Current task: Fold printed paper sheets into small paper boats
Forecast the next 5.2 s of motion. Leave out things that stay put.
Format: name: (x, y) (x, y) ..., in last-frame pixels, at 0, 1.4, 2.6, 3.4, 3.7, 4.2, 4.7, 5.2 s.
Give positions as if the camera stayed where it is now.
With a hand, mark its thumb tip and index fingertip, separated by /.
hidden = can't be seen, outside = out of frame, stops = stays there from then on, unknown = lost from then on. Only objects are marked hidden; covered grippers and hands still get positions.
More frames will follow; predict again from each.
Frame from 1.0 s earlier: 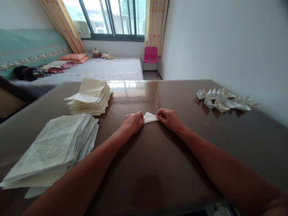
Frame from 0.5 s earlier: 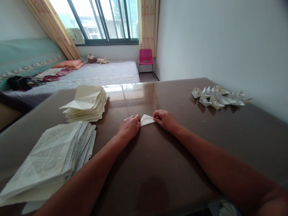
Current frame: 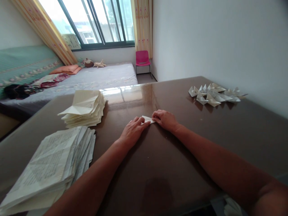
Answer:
small folded white paper: (148, 120) (147, 121) (146, 121) (146, 120) (146, 120) (148, 123) (149, 128) (151, 128)
left hand: (145, 128)/(151, 123) (141, 130)/(143, 127) (138, 129)/(140, 129) (143, 129)/(140, 129) (140, 127)/(139, 129) (139, 123)/(140, 124) (143, 127)/(149, 122) (147, 128)/(157, 124)
right hand: (153, 119)/(154, 119) (150, 135)/(152, 121) (155, 123)/(156, 123) (154, 121)/(155, 122) (156, 121)/(155, 121) (156, 118)/(154, 119) (155, 122)/(155, 123) (160, 121)/(156, 122)

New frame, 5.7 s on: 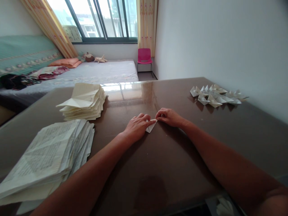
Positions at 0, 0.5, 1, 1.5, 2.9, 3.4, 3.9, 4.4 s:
left hand: (147, 126)/(157, 122) (149, 127)/(157, 123) (150, 127)/(158, 122) (148, 127)/(157, 122) (141, 126)/(136, 126) (144, 131)/(140, 129) (142, 132)/(139, 131) (135, 136)/(142, 131)

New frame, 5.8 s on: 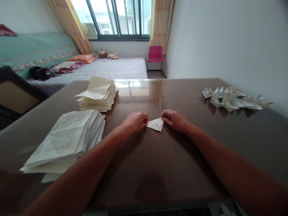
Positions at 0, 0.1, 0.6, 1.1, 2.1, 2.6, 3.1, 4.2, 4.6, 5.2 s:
small folded white paper: (156, 125) (156, 125) (157, 124) (157, 124) (156, 125) (157, 127) (156, 118) (157, 120) (162, 124) (159, 123)
left hand: (146, 124)/(146, 123) (145, 124)/(146, 126) (149, 132)/(148, 134) (146, 134)/(148, 131) (143, 129)/(146, 131) (151, 123)/(146, 127) (157, 118)/(155, 120) (153, 119)/(156, 116) (156, 122)/(161, 117) (152, 122)/(155, 119)
right hand: (163, 119)/(163, 119) (164, 118)/(163, 119) (163, 118)/(166, 117) (163, 117)/(163, 111) (157, 125)/(156, 119) (159, 126)/(163, 123) (159, 122)/(160, 121) (160, 118)/(163, 119) (160, 119)/(159, 118) (162, 121)/(160, 117)

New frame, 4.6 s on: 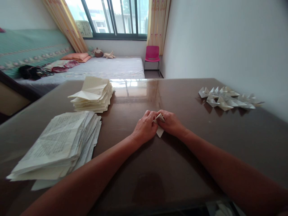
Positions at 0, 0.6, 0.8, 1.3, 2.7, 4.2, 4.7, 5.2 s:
left hand: (154, 122)/(159, 117) (150, 123)/(152, 120) (148, 124)/(152, 122) (149, 125)/(152, 124) (152, 129)/(153, 130) (153, 130)/(154, 129) (152, 129)/(152, 128) (152, 126)/(153, 126)
right hand: (157, 119)/(157, 119) (159, 121)/(157, 118) (161, 123)/(157, 121) (164, 125)/(159, 127) (160, 127)/(155, 126) (161, 130)/(157, 128) (161, 129)/(158, 129) (162, 123)/(160, 125)

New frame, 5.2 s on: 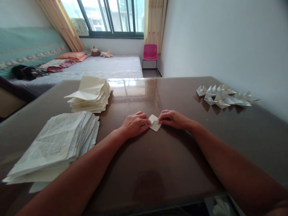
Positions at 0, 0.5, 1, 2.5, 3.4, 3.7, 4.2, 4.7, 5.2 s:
left hand: (150, 125)/(151, 125) (149, 121)/(146, 122) (150, 119)/(144, 123) (148, 127)/(150, 125) (148, 129)/(148, 128) (147, 127)/(147, 127) (151, 125)/(149, 126) (153, 123)/(150, 124) (151, 117)/(153, 115)
right hand: (160, 122)/(159, 124) (158, 119)/(159, 121) (156, 118)/(162, 121) (159, 123)/(151, 121) (158, 123)/(152, 118) (162, 124)/(157, 125) (159, 122)/(164, 122) (159, 121)/(162, 121) (156, 122)/(155, 113)

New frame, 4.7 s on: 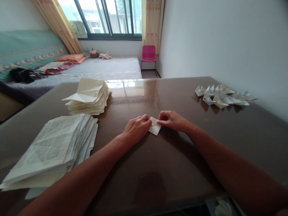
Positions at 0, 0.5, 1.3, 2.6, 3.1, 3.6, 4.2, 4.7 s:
small folded white paper: (155, 126) (155, 120) (154, 122) (152, 120) (154, 120) (154, 120) (153, 120) (151, 121)
left hand: (151, 125)/(149, 125) (150, 118)/(152, 117) (149, 125)/(152, 125) (148, 120)/(144, 122) (150, 124)/(154, 120) (151, 127)/(155, 121) (149, 128)/(152, 123) (145, 130)/(145, 129)
right hand: (158, 122)/(161, 122) (154, 124)/(153, 114) (161, 125)/(158, 125) (156, 119)/(161, 121) (155, 119)/(161, 120) (159, 120)/(163, 120) (158, 124)/(152, 120) (158, 123)/(151, 118)

